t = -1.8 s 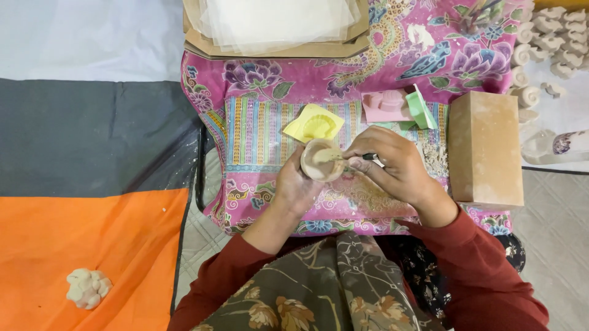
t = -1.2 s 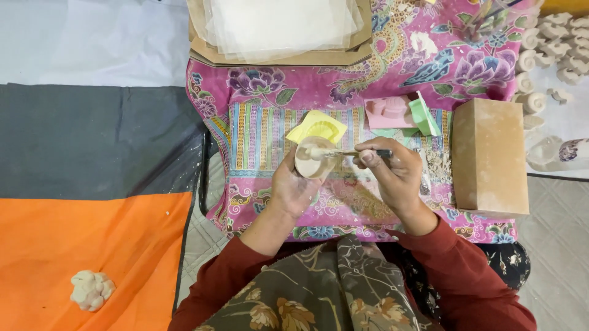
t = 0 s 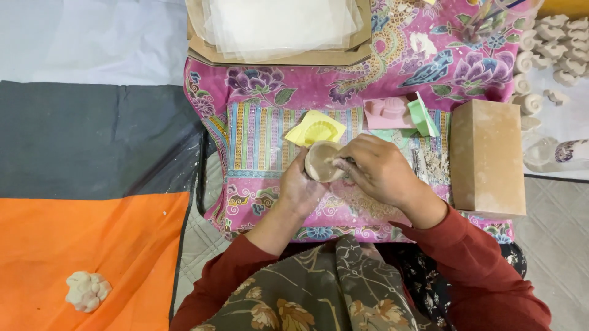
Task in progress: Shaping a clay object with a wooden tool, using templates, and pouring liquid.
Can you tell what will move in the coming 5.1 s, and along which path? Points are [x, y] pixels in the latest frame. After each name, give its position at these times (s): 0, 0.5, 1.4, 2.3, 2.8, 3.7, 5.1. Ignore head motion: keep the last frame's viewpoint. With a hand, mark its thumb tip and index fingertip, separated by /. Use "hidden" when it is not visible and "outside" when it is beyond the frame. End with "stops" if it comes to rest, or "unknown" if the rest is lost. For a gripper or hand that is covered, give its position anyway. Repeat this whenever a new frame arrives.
small translucent plastic cup: [324, 162] [322, 160] [312, 155] [292, 134] [287, 138] [289, 132] [301, 129]
black-handled spatula tool: [335, 162] [331, 172] [348, 140] [365, 121] [368, 121] [375, 124] [379, 129]
left hand: [303, 153]/[320, 149] [300, 154]/[316, 152] [291, 145]/[308, 141] [260, 128]/[277, 122] [257, 132]/[272, 127] [261, 117]/[274, 116] [284, 101]/[287, 107]
right hand: [337, 163]/[338, 160] [331, 174]/[333, 169] [371, 138]/[363, 138] [391, 114]/[384, 117] [395, 115]/[389, 117] [401, 119]/[392, 122] [403, 126]/[396, 129]

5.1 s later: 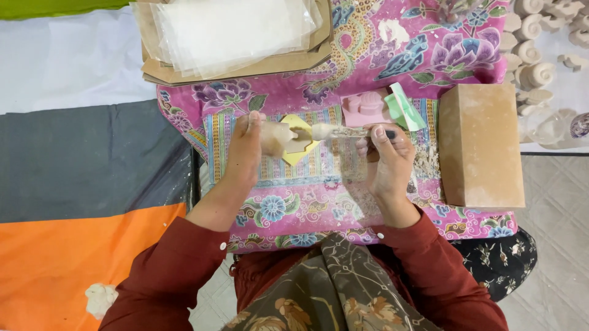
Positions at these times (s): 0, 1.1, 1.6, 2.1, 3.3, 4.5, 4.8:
small translucent plastic cup: [276, 139] [294, 138] [284, 133] [278, 130] [271, 130] [295, 131] [297, 132]
black-handled spatula tool: [352, 132] [355, 136] [338, 142] [288, 138] [272, 146] [304, 144] [307, 147]
left hand: [252, 113]/[261, 117] [290, 110]/[286, 110] [264, 104]/[272, 109] [247, 101]/[270, 110] [251, 91]/[277, 111] [297, 93]/[291, 104] [299, 94]/[294, 106]
right hand: [378, 128]/[371, 131] [381, 130]/[372, 133] [354, 140]/[350, 142] [291, 151]/[288, 145] [275, 152]/[276, 148] [309, 159]/[305, 150] [311, 160]/[307, 151]

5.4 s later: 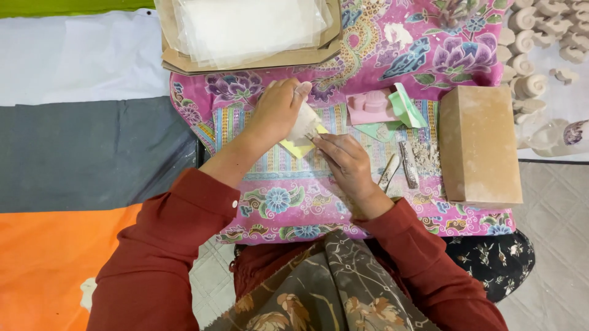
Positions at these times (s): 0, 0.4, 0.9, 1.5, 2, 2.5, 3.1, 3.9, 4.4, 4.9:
small translucent plastic cup: [305, 124] [302, 122] [298, 118] [297, 122] [297, 124] [301, 126] [302, 123] [297, 119] [313, 153] [335, 189]
black-handled spatula tool: [313, 138] [314, 132] [319, 138] [307, 131] [307, 137] [314, 140] [317, 144] [324, 139] [333, 156] [354, 209]
left hand: [309, 85]/[301, 98] [306, 82]/[298, 100] [289, 81]/[298, 98] [294, 89]/[299, 100] [302, 90]/[297, 99] [307, 94]/[297, 101] [309, 90]/[299, 96] [261, 93]/[290, 101] [301, 143]/[314, 143] [305, 149]/[347, 168]
right hand: [317, 148]/[313, 140] [317, 144]/[314, 133] [315, 141]/[315, 130] [311, 142]/[307, 136] [312, 149]/[307, 143] [322, 153]/[318, 146] [328, 159]/[323, 153] [332, 151]/[331, 144] [337, 187]/[356, 162] [328, 202]/[350, 145]

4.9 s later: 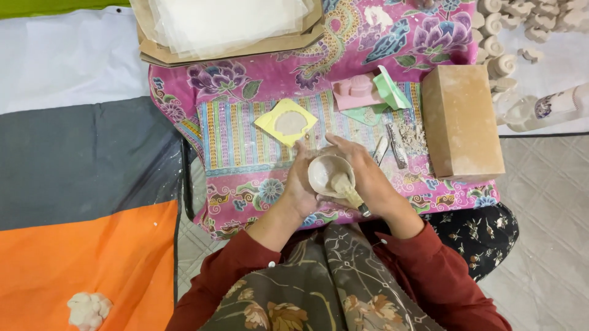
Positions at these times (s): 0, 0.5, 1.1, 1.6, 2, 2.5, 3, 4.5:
small translucent plastic cup: [330, 176] [326, 167] [317, 165] [324, 168] [321, 169] [319, 174] [319, 169] [288, 104]
black-handled spatula tool: [351, 193] [350, 182] [332, 180] [338, 182] [319, 179] [320, 180] [324, 182] [318, 115]
left hand: [297, 138]/[340, 154] [294, 140]/[318, 145] [284, 139]/[307, 141] [284, 144]/[309, 144] [295, 142]/[316, 145] [289, 139]/[321, 147] [297, 144]/[322, 146] [259, 73]/[294, 73]
right hand: [324, 190]/[342, 130] [345, 195]/[354, 172] [337, 191]/[338, 187] [334, 182]/[335, 177] [326, 198]/[323, 189] [335, 199]/[327, 192] [332, 201]/[332, 199] [310, 118]/[312, 110]

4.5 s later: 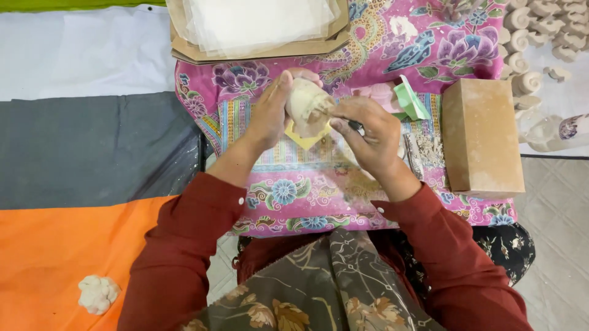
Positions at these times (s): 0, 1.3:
small translucent plastic cup: [309, 107] [317, 117]
black-handled spatula tool: [339, 119] [340, 140]
left hand: [284, 74]/[317, 77] [309, 97]/[324, 96]
right hand: [331, 121]/[332, 113] [330, 137]/[332, 131]

